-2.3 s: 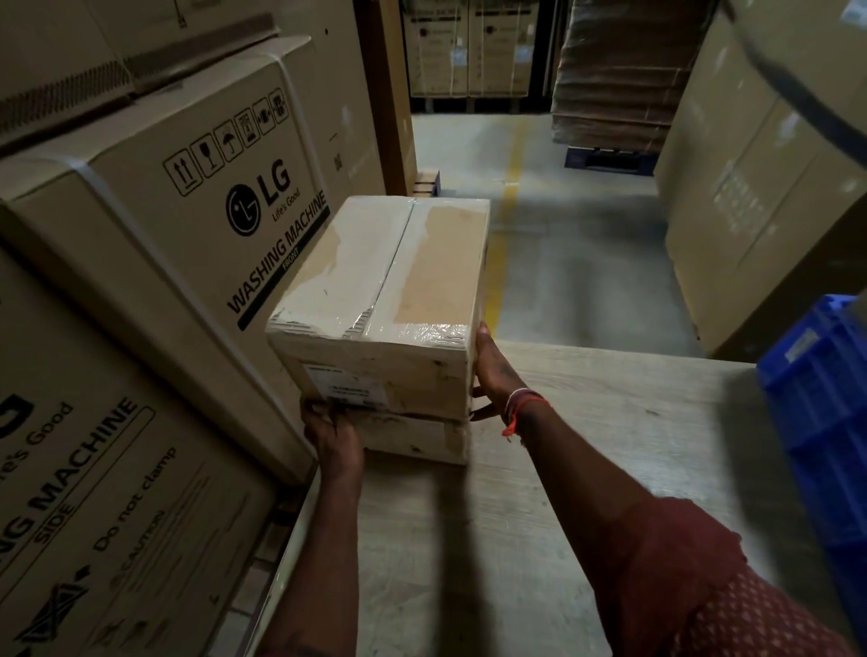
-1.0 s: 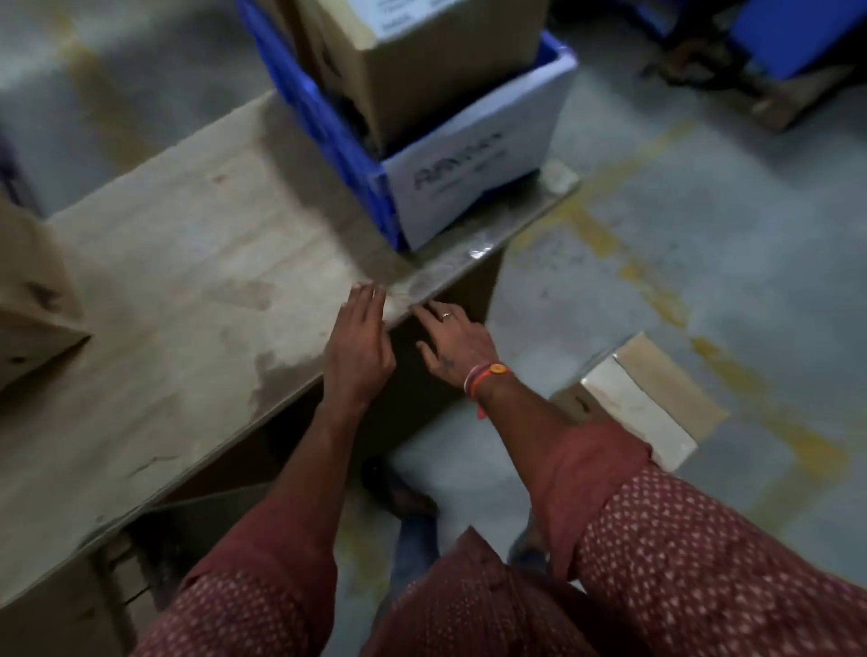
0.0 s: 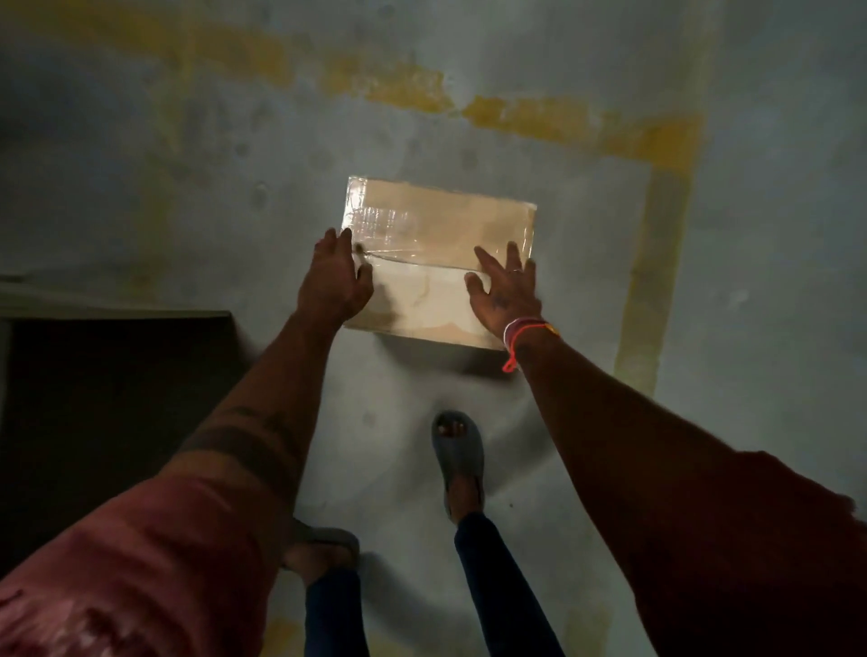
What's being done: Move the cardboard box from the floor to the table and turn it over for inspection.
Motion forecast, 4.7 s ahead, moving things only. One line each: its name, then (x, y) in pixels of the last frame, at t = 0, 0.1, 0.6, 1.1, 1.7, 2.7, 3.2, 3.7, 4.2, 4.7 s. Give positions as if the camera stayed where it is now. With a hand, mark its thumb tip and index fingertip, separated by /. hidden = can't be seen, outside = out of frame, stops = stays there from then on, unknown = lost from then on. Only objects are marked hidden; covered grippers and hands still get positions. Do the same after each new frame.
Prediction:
taped brown PICO cardboard box: (436, 261) (435, 263) (379, 154) hidden hidden hidden hidden hidden hidden hidden
left hand: (364, 270)/(343, 255) (367, 261)/(345, 259) (287, 168)/(257, 143) unknown
right hand: (471, 276)/(480, 246) (482, 267)/(506, 237) (464, 172)/(533, 127) unknown

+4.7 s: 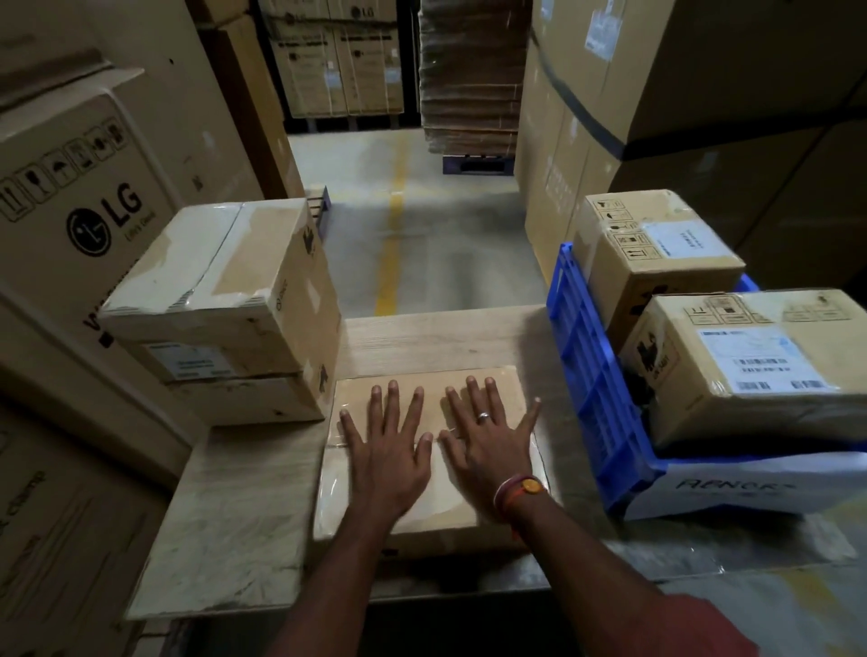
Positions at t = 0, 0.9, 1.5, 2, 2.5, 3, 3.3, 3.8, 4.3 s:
taped brown PICO cardboard box: (431, 458) (431, 455) (434, 453) (422, 392) (433, 412) (434, 413) (436, 412) (429, 417) (424, 405)
left hand: (424, 433)/(416, 390) (380, 425)/(353, 395) (379, 417)/(338, 385) (338, 370)/(316, 367) (399, 396)/(387, 339) (422, 390)/(411, 349) (425, 381)/(414, 339) (395, 363)/(359, 333) (389, 355)/(350, 339)
right hand: (448, 429)/(452, 388) (470, 421)/(482, 383) (471, 415)/(500, 370) (496, 385)/(524, 365) (436, 389)/(448, 351) (442, 376)/(450, 338) (439, 376)/(449, 338) (438, 378)/(476, 331) (451, 366)/(483, 327)

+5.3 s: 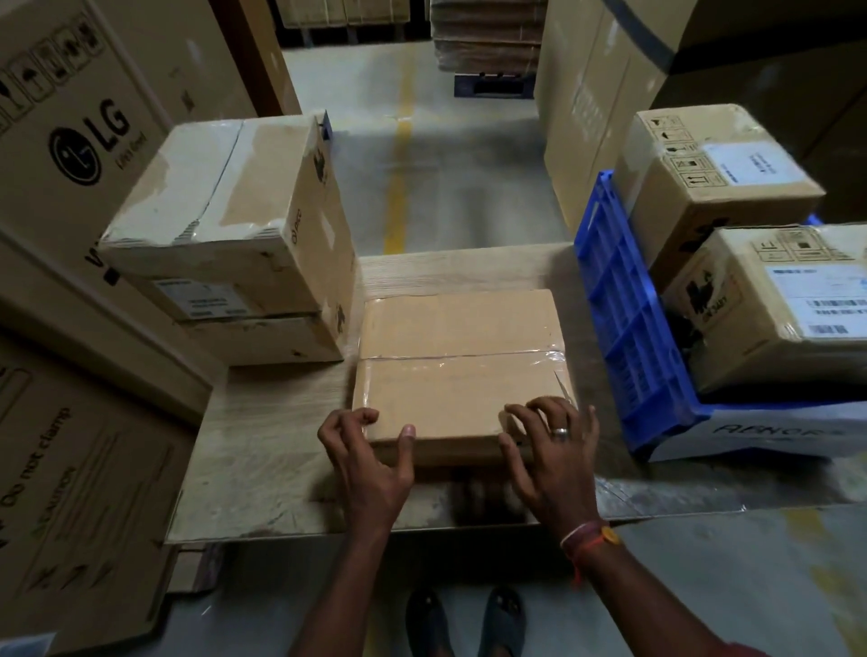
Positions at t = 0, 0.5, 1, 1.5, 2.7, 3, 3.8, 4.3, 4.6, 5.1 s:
taped brown PICO cardboard box: (463, 373) (463, 372) (463, 372) (462, 372) (467, 351) (462, 360) (464, 362) (465, 364) (468, 361) (485, 330)
left hand: (409, 431)/(378, 419) (449, 369)/(436, 326) (450, 369)/(437, 325) (443, 347)/(439, 310) (373, 351)/(352, 335) (385, 361)/(363, 329) (457, 341)/(451, 294) (405, 332)/(365, 293) (410, 330)/(377, 327) (487, 344)/(501, 257)
right hand: (507, 436)/(512, 410) (472, 377)/(482, 336) (464, 360)/(471, 322) (462, 342)/(468, 305) (583, 355)/(584, 337) (531, 309)/(542, 282) (471, 343)/(491, 282) (470, 345)/(481, 296) (512, 327)/(563, 274) (498, 425)/(535, 410)

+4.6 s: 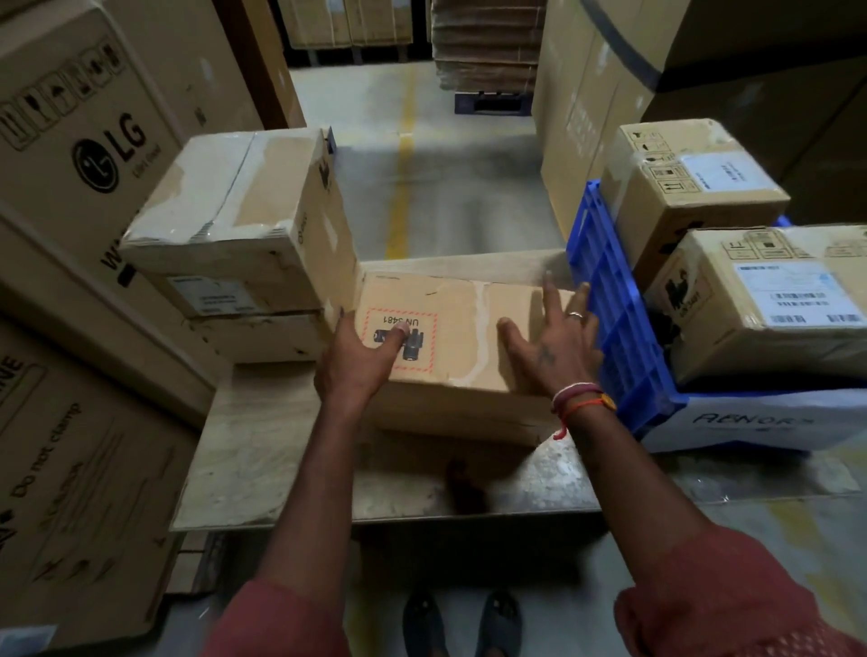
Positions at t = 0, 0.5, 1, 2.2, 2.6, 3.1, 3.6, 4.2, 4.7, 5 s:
taped brown PICO cardboard box: (461, 352) (476, 321) (472, 318) (467, 322) (472, 324) (465, 326) (469, 324) (478, 327) (476, 332) (477, 342)
left hand: (407, 321)/(376, 320) (476, 331)/(489, 252) (448, 285)/(446, 246) (444, 265)/(418, 274) (440, 278)/(434, 283) (402, 393)/(420, 382) (385, 320)/(419, 326) (449, 269)/(409, 269) (446, 264)/(431, 278) (451, 272)/(400, 252)
right hand: (501, 320)/(549, 272) (488, 412)/(525, 400) (556, 266)/(561, 234) (471, 285)/(495, 242) (481, 298)/(527, 235) (531, 362)/(505, 361) (551, 297)/(522, 286) (525, 232)/(516, 257) (476, 281)/(502, 232) (464, 287)/(482, 239)

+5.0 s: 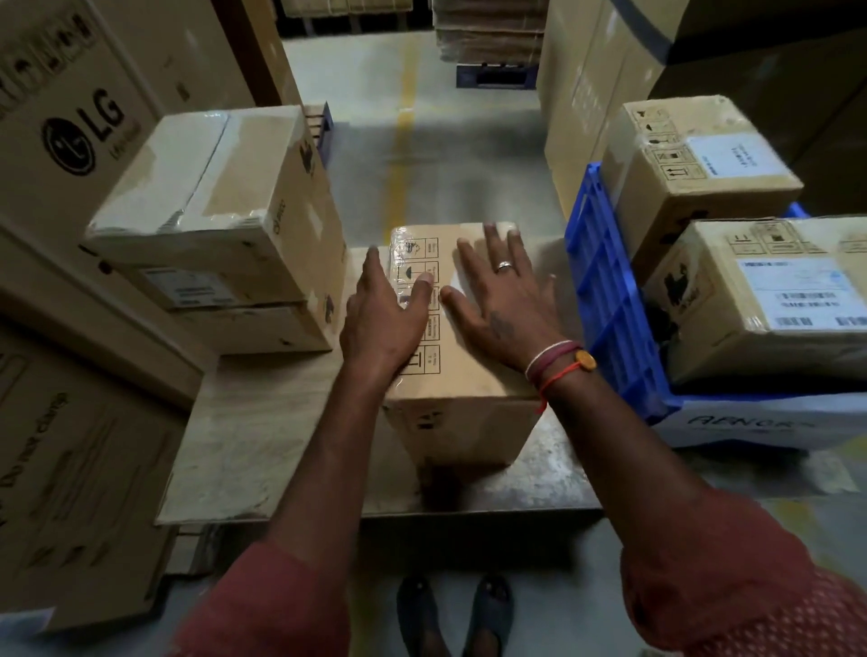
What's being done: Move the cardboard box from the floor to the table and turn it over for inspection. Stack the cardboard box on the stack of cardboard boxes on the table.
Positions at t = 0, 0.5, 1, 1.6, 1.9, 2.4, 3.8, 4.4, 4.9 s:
taped brown PICO cardboard box: (461, 341) (464, 343) (465, 349) (464, 218) (377, 103) outside outside (72, 106) (72, 106)
left hand: (432, 268)/(380, 244) (444, 285)/(429, 236) (426, 325)/(410, 320) (436, 227)/(442, 127) (329, 133)/(382, 10) (109, 109)/outside (21, 177)/(57, 189) (96, 271)/(93, 272) (433, 441)/(435, 432)
right hand: (446, 283)/(467, 231) (454, 289)/(471, 235) (466, 304)/(536, 241) (576, 220)/(596, 218) (442, 211)/(496, 170) (244, 193)/(312, 139) (208, 200)/(263, 157) (293, 299)/(309, 262) (537, 591)/(536, 561)

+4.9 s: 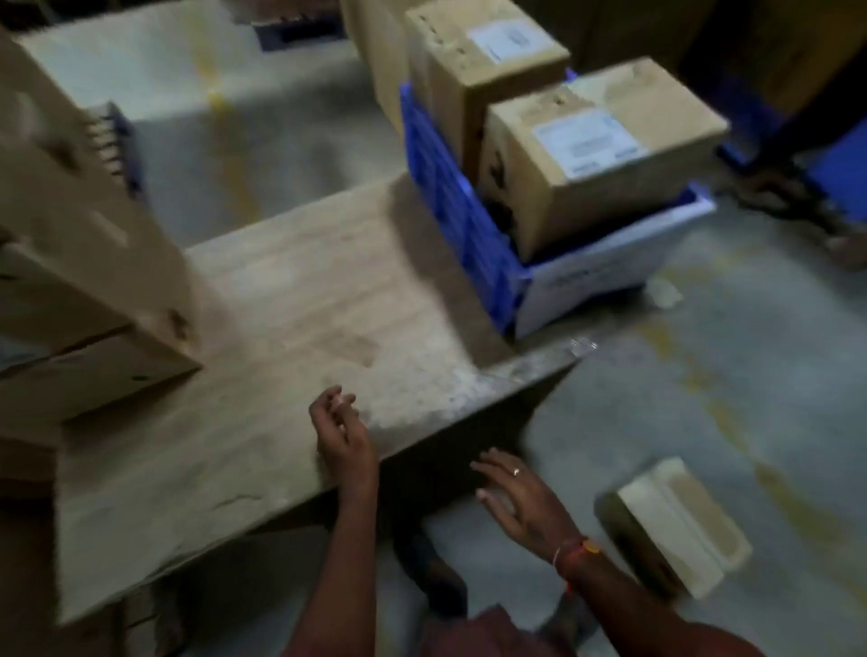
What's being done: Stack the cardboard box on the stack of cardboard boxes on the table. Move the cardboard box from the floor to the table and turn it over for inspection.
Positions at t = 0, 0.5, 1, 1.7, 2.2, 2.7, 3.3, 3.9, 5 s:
PICO cardboard box with white patched top: (675, 528) (675, 528) (675, 528) (678, 528) (760, 450) outside outside (266, 261) (302, 296)
left hand: (339, 401)/(341, 394) (657, 416)/(653, 388) (706, 486)/(706, 467) (668, 511)/(654, 482) (734, 435)/(719, 401) outside unknown
right hand: (480, 488)/(474, 465) (685, 436)/(681, 409) (737, 519)/(749, 507) (705, 549)/(746, 569) (803, 486)/(862, 498) outside unknown

